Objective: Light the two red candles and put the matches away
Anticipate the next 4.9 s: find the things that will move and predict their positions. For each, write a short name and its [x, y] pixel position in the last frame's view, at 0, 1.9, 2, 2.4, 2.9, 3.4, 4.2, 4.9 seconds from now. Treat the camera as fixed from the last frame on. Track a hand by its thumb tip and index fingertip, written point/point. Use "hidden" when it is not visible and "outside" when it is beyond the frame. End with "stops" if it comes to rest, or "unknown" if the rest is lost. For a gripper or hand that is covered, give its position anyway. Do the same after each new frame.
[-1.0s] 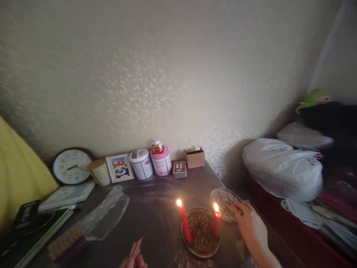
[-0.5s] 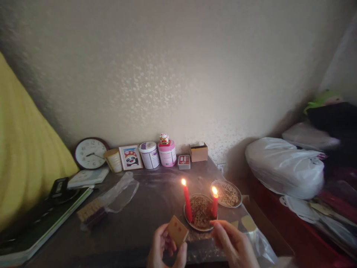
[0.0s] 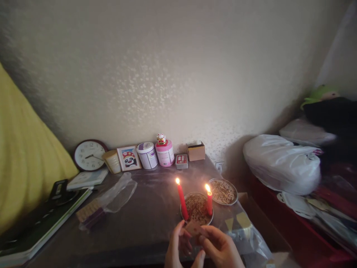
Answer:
small brown matchbox: [194, 229] [184, 230] [183, 231] [186, 231] [185, 240] [180, 239] [182, 243] [182, 243]
right hand: [198, 236]/[193, 234] [194, 241]/[191, 228] [194, 235]/[191, 233] [195, 228]/[191, 232] [195, 226]/[193, 237] [196, 232]/[192, 231] [198, 239]/[195, 247] [200, 241]/[197, 250]

